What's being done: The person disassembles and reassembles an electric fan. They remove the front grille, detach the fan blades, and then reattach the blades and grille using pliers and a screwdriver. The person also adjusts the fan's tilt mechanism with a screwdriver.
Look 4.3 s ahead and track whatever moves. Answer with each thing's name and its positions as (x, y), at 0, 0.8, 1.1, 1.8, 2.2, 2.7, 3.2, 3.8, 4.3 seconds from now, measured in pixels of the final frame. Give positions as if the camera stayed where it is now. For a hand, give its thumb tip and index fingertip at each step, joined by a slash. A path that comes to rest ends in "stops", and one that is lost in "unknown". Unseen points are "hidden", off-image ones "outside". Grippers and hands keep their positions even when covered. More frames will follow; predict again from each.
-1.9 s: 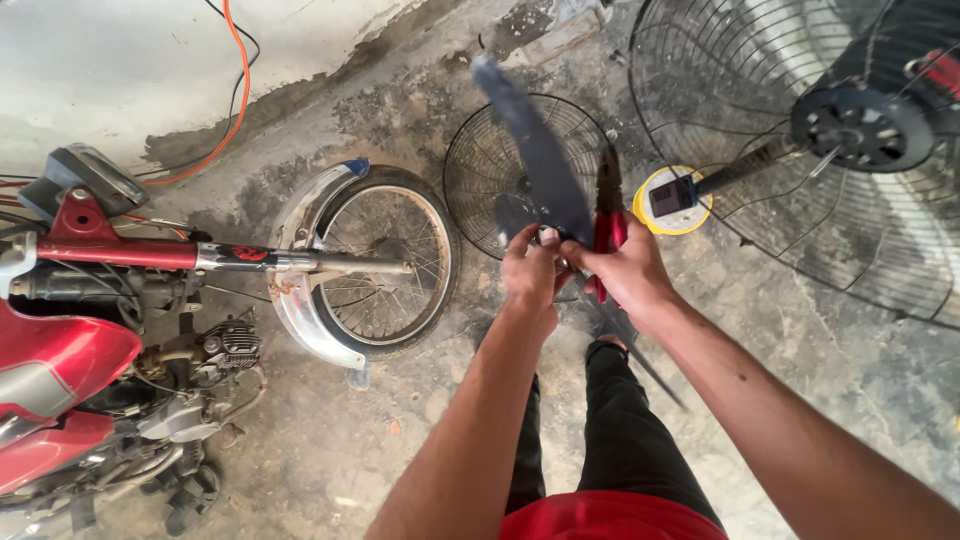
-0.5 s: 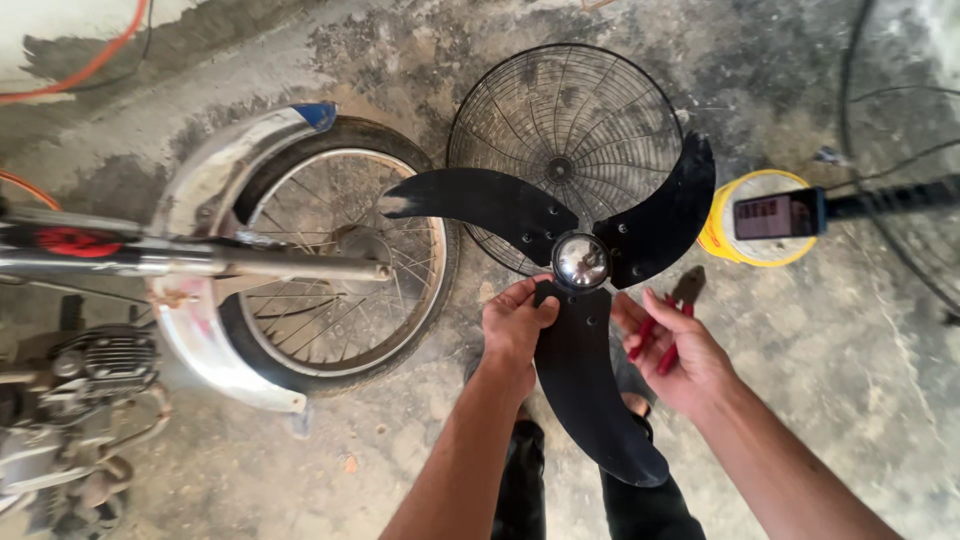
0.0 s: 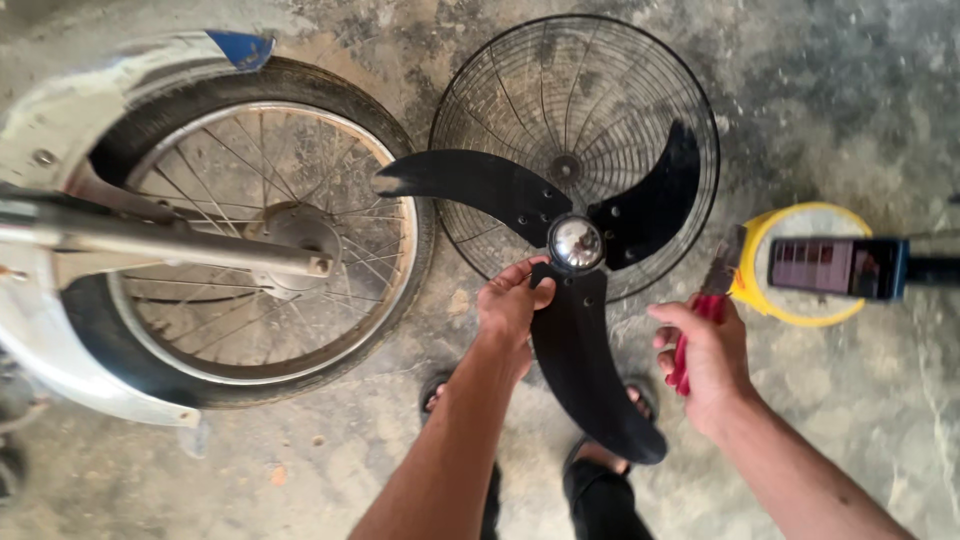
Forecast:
black three-blade fan propeller: (574, 243) (571, 213) (570, 207) (572, 219) (576, 219) (590, 166) stops
red-handled pliers: (708, 305) (636, 209) (628, 213) (625, 232) (625, 238) (633, 251) (637, 261) (676, 200) (810, 154)
left hand: (551, 286)/(551, 263) (558, 248)/(558, 230) (564, 236)/(563, 220) (565, 256)/(560, 239) (561, 255)/(553, 240) (554, 252)/(552, 248) (553, 236)/(554, 237) (574, 170)/(579, 177) (590, 88)/(586, 124)
right hand: (655, 312)/(684, 312) (593, 217)/(623, 232) (588, 214)/(612, 224) (590, 247)/(608, 238) (593, 250)/(610, 245) (617, 256)/(620, 252) (629, 253)/(628, 250) (662, 194)/(656, 193) (792, 133)/(760, 137)

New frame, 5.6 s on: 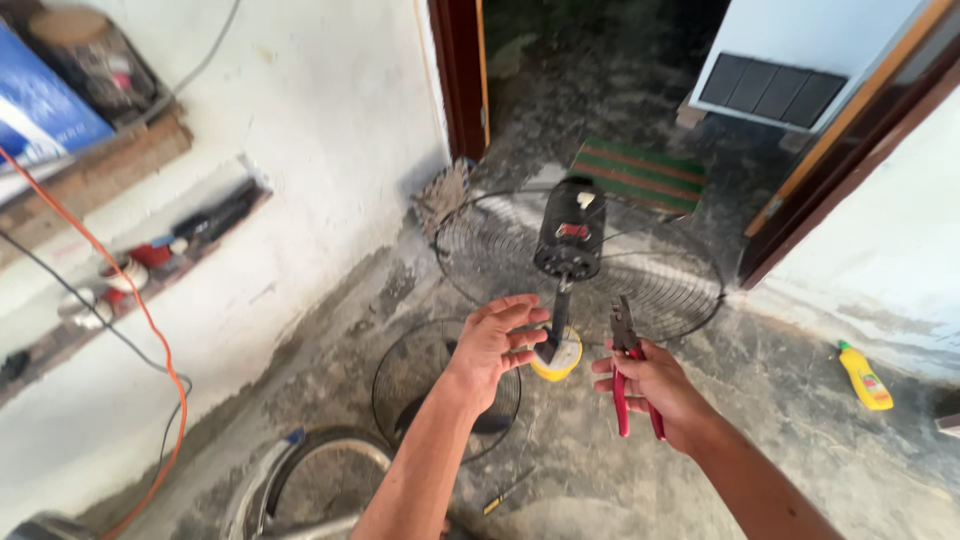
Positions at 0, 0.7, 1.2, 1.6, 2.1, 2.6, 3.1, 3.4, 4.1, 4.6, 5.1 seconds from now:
red-handled pliers: (631, 360) (692, 330) (655, 321) (589, 371) (546, 447) (521, 496) (516, 495) (517, 492) (521, 494) (519, 504) (514, 502)
yellow and black screwdriver: (507, 490) (507, 490) (507, 490) (507, 490) (507, 490) (507, 490) (507, 490) (507, 490) (507, 490) (507, 490) (501, 466)
left hand: (526, 302)/(534, 303) (601, 249)/(605, 250) (617, 262)/(619, 268) (542, 325)/(547, 333) (500, 441)/(502, 443) (490, 500)/(493, 501) (491, 501)/(492, 501) (494, 494)/(496, 496) (497, 495)/(497, 502) (494, 497)/(491, 500) (497, 498)/(493, 493)
right hand: (617, 352)/(606, 347) (677, 311)/(677, 320) (629, 321)/(632, 321) (606, 366)/(593, 378) (583, 431)/(575, 429) (545, 476)/(540, 475) (534, 485)/(531, 483) (533, 484)/(533, 482) (534, 485)/(536, 485) (535, 491)/(537, 487) (518, 487)/(518, 490)

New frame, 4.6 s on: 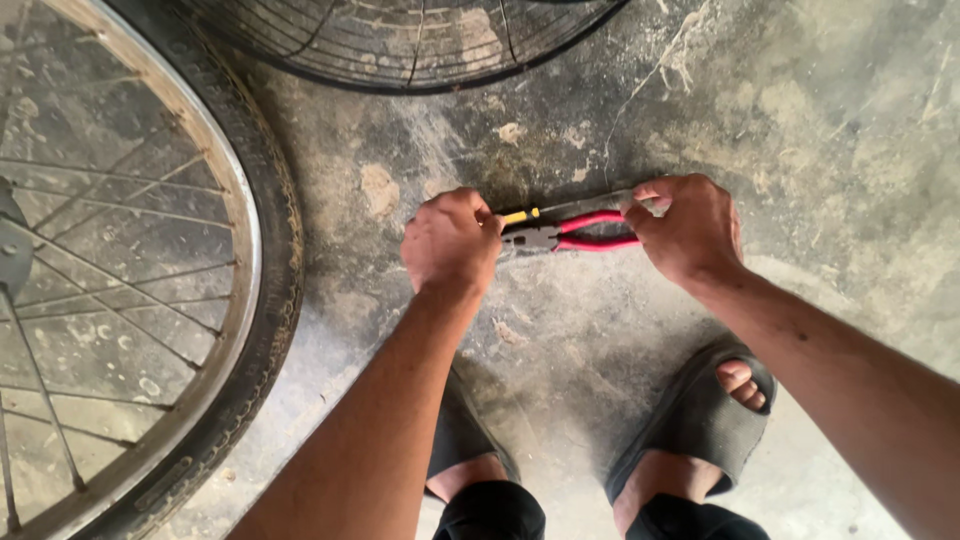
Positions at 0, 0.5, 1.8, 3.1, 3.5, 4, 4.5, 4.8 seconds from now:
yellow and black screwdriver: (567, 204) (554, 186) hidden hidden hidden hidden hidden hidden
left hand: (491, 224)/(484, 230) (503, 222)/(492, 207) (523, 515)/(559, 464) unknown
right hand: (631, 208)/(637, 193) (577, 195)/(572, 203) (834, 497)/(727, 471) unknown

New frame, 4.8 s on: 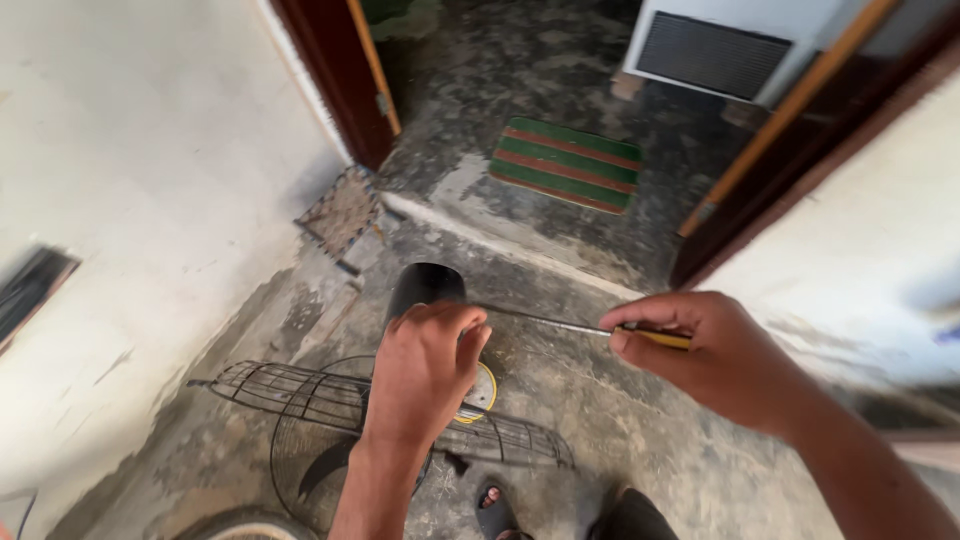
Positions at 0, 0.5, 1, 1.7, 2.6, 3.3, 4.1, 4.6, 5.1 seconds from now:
yellow and black screwdriver: (591, 330) (562, 295) (519, 306) (487, 304) (431, 292) (443, 276) (441, 269) (436, 276) (434, 288)
left hand: (483, 328)/(478, 320) (450, 308)/(440, 296) (444, 327)/(431, 317) (424, 328)/(427, 317) (451, 316)/(440, 305) (456, 309)/(445, 305) (459, 309)/(442, 305) (455, 311)/(445, 303) (453, 315)/(431, 308)
right hand: (611, 340)/(597, 323) (585, 287)/(582, 297) (546, 300)/(541, 294) (498, 295)/(513, 302) (442, 293)/(446, 279) (424, 275)/(463, 271) (431, 270)/(435, 259) (427, 266)/(447, 270) (427, 285)/(443, 282)

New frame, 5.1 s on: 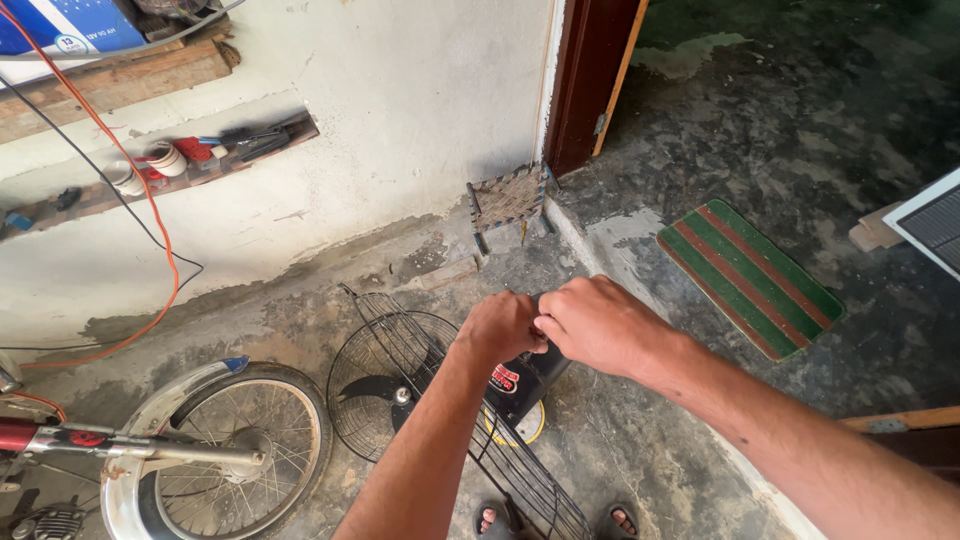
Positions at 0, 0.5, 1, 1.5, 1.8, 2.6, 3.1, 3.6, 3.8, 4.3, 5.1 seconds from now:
left hand: (541, 350)/(527, 332) (540, 349)/(524, 329) (539, 351)/(528, 329) (543, 352)/(533, 331) (541, 355)/(532, 331) (548, 334)/(553, 312) (552, 341)/(551, 324) (553, 331)/(554, 297) (555, 333)/(551, 305) (548, 329)/(545, 302) (557, 337)/(545, 308)
right hand: (540, 320)/(554, 325) (540, 326)/(552, 327) (531, 324)/(547, 331) (551, 328)/(553, 335) (564, 334)/(548, 334) (560, 318)/(553, 304) (547, 316)/(566, 317) (549, 318)/(550, 283) (549, 315)/(558, 306) (551, 315)/(547, 283) (550, 317)/(543, 298)

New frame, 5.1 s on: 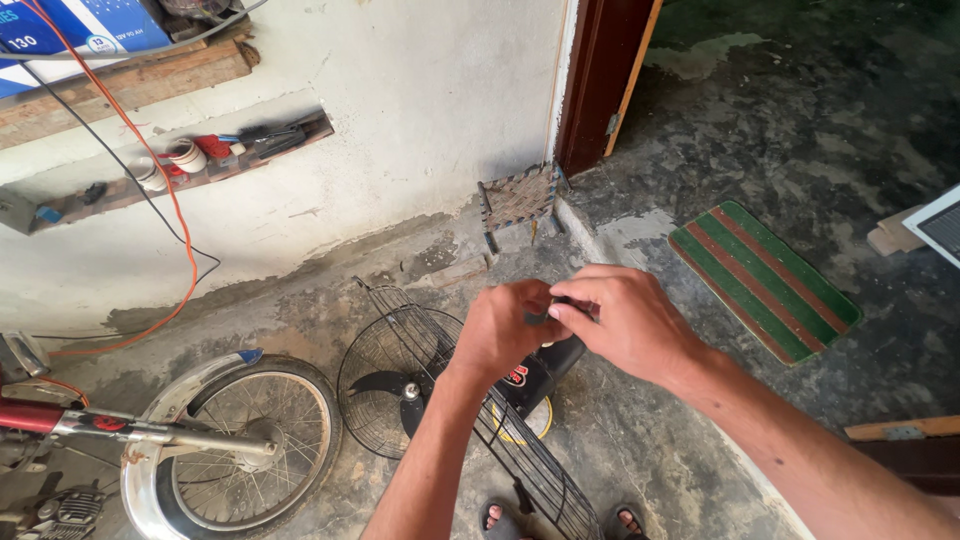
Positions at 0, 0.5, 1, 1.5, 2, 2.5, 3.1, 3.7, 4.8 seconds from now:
yellow and black screwdriver: (558, 305) (559, 303) (562, 304) (556, 313) (556, 314) (549, 315) (553, 317) (541, 319) (562, 318)

